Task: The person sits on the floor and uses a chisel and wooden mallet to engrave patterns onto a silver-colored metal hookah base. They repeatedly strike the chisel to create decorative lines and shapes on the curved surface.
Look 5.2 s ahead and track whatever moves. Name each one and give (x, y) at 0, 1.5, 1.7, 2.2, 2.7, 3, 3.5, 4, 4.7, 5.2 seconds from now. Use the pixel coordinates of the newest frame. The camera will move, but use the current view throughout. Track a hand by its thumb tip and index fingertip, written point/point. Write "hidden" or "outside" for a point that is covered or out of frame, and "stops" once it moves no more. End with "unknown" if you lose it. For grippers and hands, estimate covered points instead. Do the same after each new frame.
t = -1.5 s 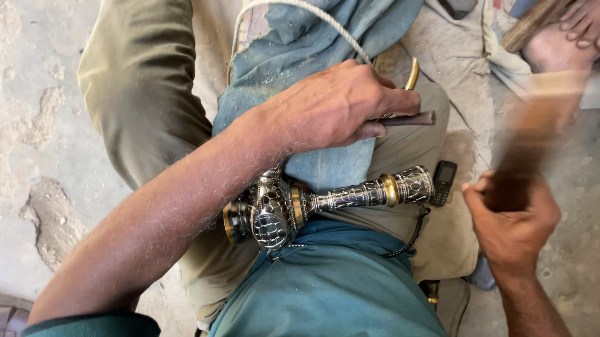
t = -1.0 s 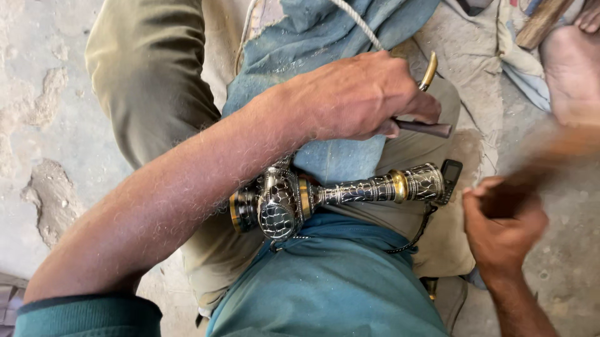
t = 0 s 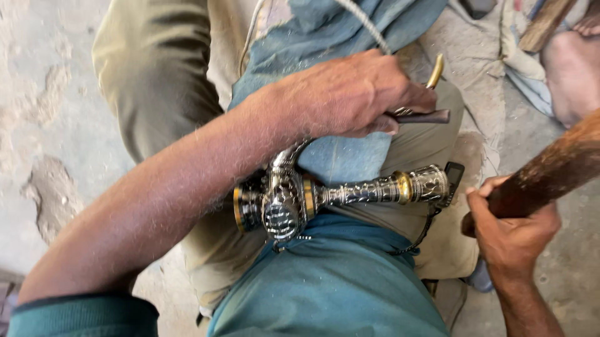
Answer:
wooden stick mallet: (544, 173) (492, 159) (554, 210) (507, 176) (540, 220) (524, 173) (462, 171) (520, 173) (462, 161) (508, 171)
small steel chisel: (417, 117) (407, 121) (409, 128) (390, 84) (403, 111) (405, 111) (389, 117) (383, 113) (376, 115) (377, 115)
left hand: (395, 138)/(438, 104) (386, 142)/(428, 107) (390, 144)/(433, 117) (379, 114)/(394, 74) (380, 125)/(429, 97) (382, 113)/(431, 96) (371, 129)/(413, 103) (365, 127)/(404, 94) (361, 131)/(399, 99) (358, 131)/(395, 97)
right hand: (472, 192)/(491, 186) (482, 188)/(501, 185) (494, 183)/(510, 186) (465, 198)/(478, 190) (462, 228)/(513, 200) (449, 214)/(484, 190) (433, 224)/(461, 209) (440, 209)/(468, 192) (432, 210)/(457, 203) (435, 209)/(458, 194)

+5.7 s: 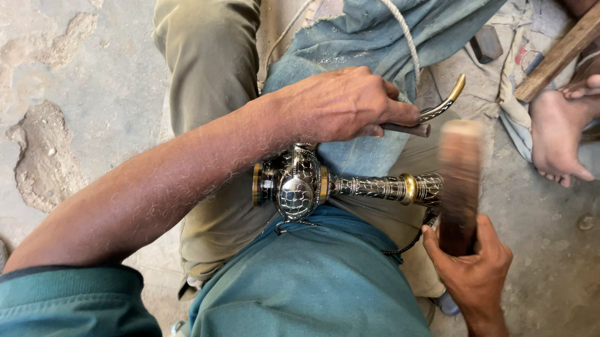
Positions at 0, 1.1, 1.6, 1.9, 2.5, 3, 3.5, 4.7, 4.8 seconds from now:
wooden stick mallet: (459, 190) (468, 190) (416, 184) (469, 180) (475, 186) (406, 188) (443, 185) (410, 182) (457, 168)
small steel chisel: (401, 128) (397, 128) (396, 123) (395, 125) (394, 126) (379, 126) (389, 131) (365, 130) (369, 130)
left hand: (382, 141)/(423, 119) (382, 136)/(412, 125) (387, 135)/(404, 117) (383, 135)/(403, 121) (380, 138)/(405, 118) (376, 140)/(393, 122) (381, 142)/(399, 125) (364, 146)/(378, 126) (366, 144)/(377, 124)
right hand: (426, 231)/(450, 225) (421, 221)/(445, 212) (408, 227)/(433, 213) (424, 218)/(452, 206) (428, 223)/(457, 209) (412, 240)/(435, 221) (428, 225)/(459, 216) (423, 227)/(438, 208) (430, 211)/(457, 207)

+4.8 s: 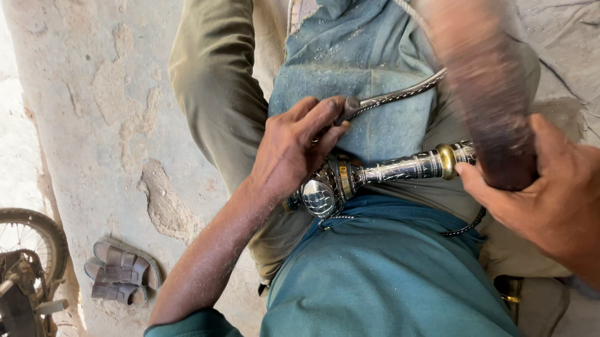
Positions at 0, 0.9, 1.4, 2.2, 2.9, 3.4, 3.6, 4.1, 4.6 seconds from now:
wooden stick mallet: (487, 98) (488, 91) (455, 106) (543, 68) outside outside outside outside outside
small steel chisel: (342, 112) (338, 109) (330, 113) (279, 124) (251, 128) (336, 154) (339, 152) (426, 9) (445, 24)
engraved silver and brass hookah base with spout: (344, 180) (344, 180) (344, 180) (344, 180) (348, 172) (410, 168) (402, 176) (386, 181) (386, 181)
left hand: (346, 127)/(347, 102) (343, 126)/(338, 103) (338, 125)/(333, 101) (297, 136)/(281, 122) (261, 125)/(255, 119) (355, 160)/(348, 149) (359, 167)/(357, 154) (407, 64)/outside (419, 67)/outside
right hand: (468, 165)/(504, 149) (474, 159)/(489, 132) (482, 157)/(483, 131) (529, 153)/(536, 137) (550, 174)/(583, 130) (560, 78)/(597, 64) (572, 105)/outside (575, 233)/outside (577, 196)/outside

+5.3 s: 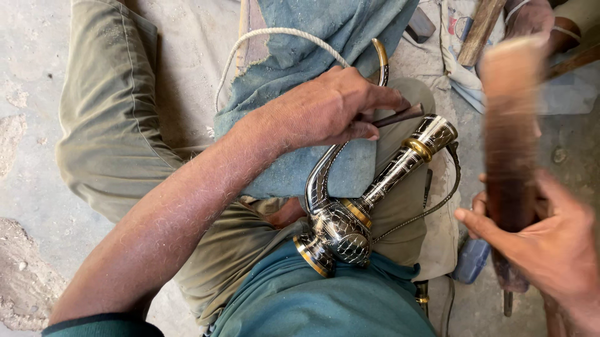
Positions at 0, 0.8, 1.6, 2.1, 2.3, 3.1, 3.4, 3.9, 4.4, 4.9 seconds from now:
wooden stick mallet: (512, 159) (546, 164) (540, 142) (486, 144) (569, 196) (468, 149) (511, 236) (501, 204) (466, 266) (523, 214)
small steel chisel: (395, 118) (393, 111) (388, 120) (375, 118) (375, 112) (363, 115) (223, 141) (222, 193) (243, 173) (289, 153)
left hand: (376, 140)/(408, 102) (374, 138)/(402, 100) (368, 143)/(395, 107) (365, 143)/(385, 102) (366, 138)/(386, 95) (362, 134)/(378, 92) (238, 150)/(229, 130) (227, 202)/(216, 192) (260, 187)/(248, 180) (298, 172)/(298, 146)
right hand: (470, 218)/(491, 193) (479, 208)/(502, 190) (475, 209)/(487, 182) (494, 195)/(516, 181) (537, 174)/(567, 160) (479, 216)/(492, 162) (458, 211)/(527, 202) (402, 165)/(428, 160) (384, 188)/(409, 194) (454, 181)/(472, 177)

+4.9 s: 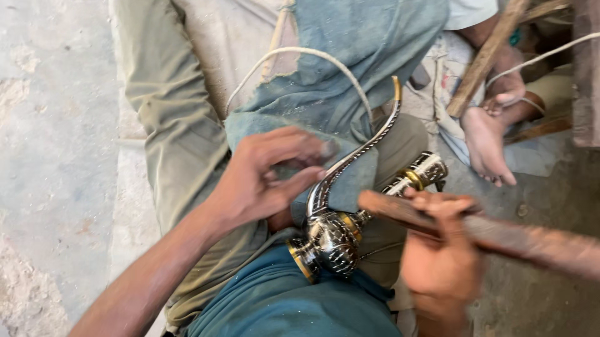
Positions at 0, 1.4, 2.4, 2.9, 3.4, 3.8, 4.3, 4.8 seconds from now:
wooden stick mallet: (497, 236) (491, 163) (456, 173) (492, 156) (450, 173) (486, 151) (451, 160) (481, 151)
small steel chisel: (314, 157) (374, 158) (363, 156) (360, 159) (358, 156) (354, 155) (349, 152) (347, 151)
left hand: (319, 176)/(324, 152) (353, 175)/(377, 147) (345, 176)/(370, 147) (345, 177)/(369, 147) (344, 173)/(366, 144) (339, 173)/(363, 144) (338, 174)/(358, 145) (339, 172)/(356, 143)
right hand: (446, 204)/(459, 203) (476, 223)/(488, 197) (480, 218)/(481, 184) (454, 207)/(470, 177) (480, 213)/(477, 185) (472, 210)/(476, 187) (461, 209)/(463, 180) (447, 192)/(460, 162)

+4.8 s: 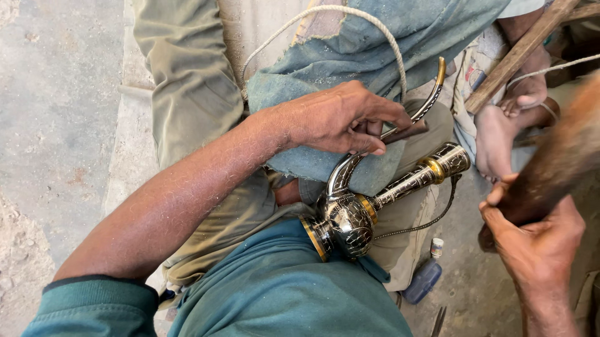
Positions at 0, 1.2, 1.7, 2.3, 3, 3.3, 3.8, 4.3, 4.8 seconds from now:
wooden stick mallet: (548, 167) (499, 153) (545, 177) (519, 147) (520, 151) (447, 171) (467, 164) (486, 170) (427, 179)
small steel chisel: (401, 133) (390, 134) (390, 135) (381, 140) (374, 142) (374, 143) (365, 142) (365, 146) (363, 148)
left hand: (385, 154)/(413, 126) (376, 157)/(404, 128) (376, 156)/(398, 127) (371, 159)/(391, 130) (363, 162)/(379, 133) (363, 163)/(381, 133) (357, 163)/(370, 137) stops
right hand: (494, 200)/(519, 173) (490, 205)/(500, 189) (497, 194)/(513, 170) (490, 201)/(503, 181) (480, 202)/(495, 179) (470, 206)/(474, 176) (455, 213)/(452, 194) (458, 211)/(449, 197) (462, 210)/(461, 196)

